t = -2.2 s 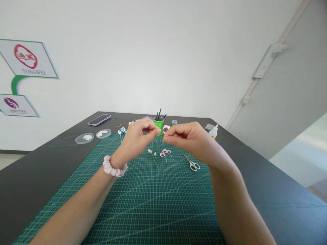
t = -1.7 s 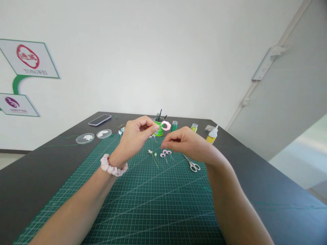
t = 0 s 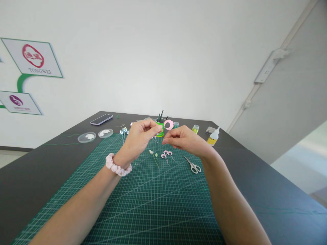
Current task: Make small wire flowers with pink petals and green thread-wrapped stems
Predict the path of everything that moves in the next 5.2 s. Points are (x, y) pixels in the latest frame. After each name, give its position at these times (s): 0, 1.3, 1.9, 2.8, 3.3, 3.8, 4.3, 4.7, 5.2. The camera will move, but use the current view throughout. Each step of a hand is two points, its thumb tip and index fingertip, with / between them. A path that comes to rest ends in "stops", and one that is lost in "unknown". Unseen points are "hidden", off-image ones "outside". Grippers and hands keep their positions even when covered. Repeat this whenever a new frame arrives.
left hand: (162, 128)/(158, 135) (163, 128)/(160, 136) (163, 127)/(161, 136) (163, 127)/(162, 136) (164, 127)/(162, 137) stops
right hand: (162, 142)/(165, 147) (162, 140)/(164, 146) (161, 140)/(170, 146) (160, 139)/(167, 145) (161, 138)/(165, 144) (161, 138)/(163, 144) (160, 137)/(168, 144) (160, 136)/(172, 143) (161, 134)/(174, 141)

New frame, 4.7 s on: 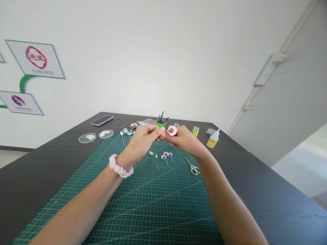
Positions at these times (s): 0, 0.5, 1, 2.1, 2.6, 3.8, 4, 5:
pink petal loop on wire stem: (171, 131) (172, 132) (172, 132) (170, 140) (165, 132) (167, 122) (172, 129) (167, 134)
left hand: (165, 129)/(164, 139) (165, 129)/(164, 140) (165, 129)/(163, 140) (164, 135)/(160, 145) (161, 130)/(156, 140) (160, 121)/(159, 132) (165, 126)/(163, 137) (163, 129)/(158, 141)
right hand: (160, 138)/(172, 145) (161, 136)/(174, 143) (161, 134)/(169, 142) (170, 128)/(171, 133) (164, 135)/(165, 143) (160, 135)/(168, 142) (162, 133)/(170, 141) (167, 130)/(173, 141)

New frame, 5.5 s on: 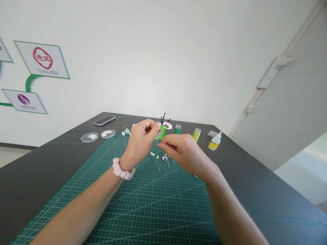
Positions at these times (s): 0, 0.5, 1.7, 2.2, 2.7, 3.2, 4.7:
pink petal loop on wire stem: (167, 126) (170, 128) (172, 142) (165, 127) (169, 128) (176, 144) (169, 127)
left hand: (160, 124)/(159, 134) (162, 125)/(161, 137) (167, 138)/(161, 149) (158, 126)/(156, 137) (162, 124)/(160, 137) (172, 138)/(166, 150) (161, 125)/(160, 136)
right hand: (160, 144)/(171, 154) (162, 141)/(174, 150) (170, 135)/(176, 145) (165, 141)/(172, 153) (163, 142)/(174, 151) (169, 138)/(173, 145) (162, 143)/(172, 152)

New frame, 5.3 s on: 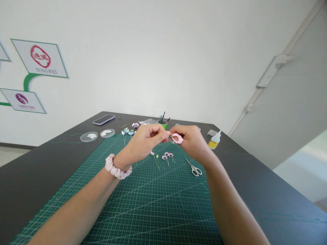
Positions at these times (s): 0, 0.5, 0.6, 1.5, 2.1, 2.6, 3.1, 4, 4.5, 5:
pink petal loop on wire stem: (176, 138) (177, 146) (176, 148) (167, 129) (167, 123) (170, 127) (178, 146) (173, 146) (168, 131) (169, 128)
left hand: (170, 132)/(165, 144) (171, 141)/(163, 151) (171, 142)/(163, 152) (161, 128)/(157, 138) (160, 121)/(158, 133) (163, 125)/(161, 136) (172, 140)/(165, 151) (168, 141)/(161, 150) (162, 129)/(158, 139) (162, 125)/(159, 135)
right hand: (168, 134)/(172, 143) (170, 135)/(173, 144) (170, 135)/(174, 144) (168, 140)/(175, 151) (164, 139)/(176, 151) (165, 141)/(167, 150) (168, 139)/(176, 147) (170, 134)/(176, 146) (164, 144)/(176, 156) (164, 143)/(172, 155)

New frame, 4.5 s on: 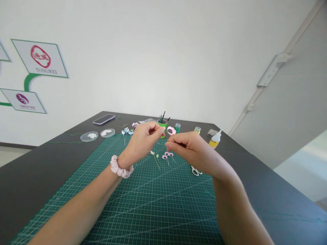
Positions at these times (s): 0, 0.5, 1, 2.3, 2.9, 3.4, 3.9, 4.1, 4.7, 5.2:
pink petal loop on wire stem: (171, 131) (171, 127) (178, 138) (172, 143) (172, 126) (180, 141) (176, 147) (176, 146) (171, 127) (171, 123)
left hand: (164, 129)/(160, 139) (165, 125)/(162, 135) (172, 133)/(166, 145) (167, 138)/(160, 146) (165, 123)/(163, 134) (173, 134)/(168, 146) (172, 142)/(165, 153) (170, 141)/(166, 151) (164, 124)/(160, 136) (164, 120)/(161, 132)
right hand: (166, 144)/(179, 156) (166, 143)/(174, 155) (168, 141)/(175, 149) (171, 138)/(181, 149) (165, 142)/(178, 153) (167, 142)/(178, 152) (174, 137)/(177, 148) (173, 137)/(177, 147) (169, 139)/(172, 150) (166, 140)/(174, 151)

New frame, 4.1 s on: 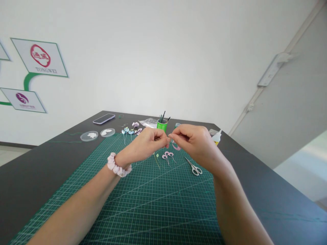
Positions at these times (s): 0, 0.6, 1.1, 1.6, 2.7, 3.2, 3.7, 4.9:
pink petal loop on wire stem: (175, 145) (170, 125) (170, 122) (174, 128) (173, 138) (171, 128) (173, 128) (172, 139)
left hand: (169, 140)/(165, 150) (163, 123)/(159, 134) (163, 119)/(161, 130) (167, 125)/(163, 136) (168, 132)/(162, 144) (163, 124)/(160, 135) (166, 123)/(163, 135) (166, 131)/(159, 143)
right hand: (172, 135)/(176, 146) (168, 137)/(171, 148) (165, 138)/(173, 150) (165, 136)/(172, 145) (170, 135)/(173, 145) (169, 140)/(175, 152) (166, 138)/(177, 148) (169, 135)/(171, 145)

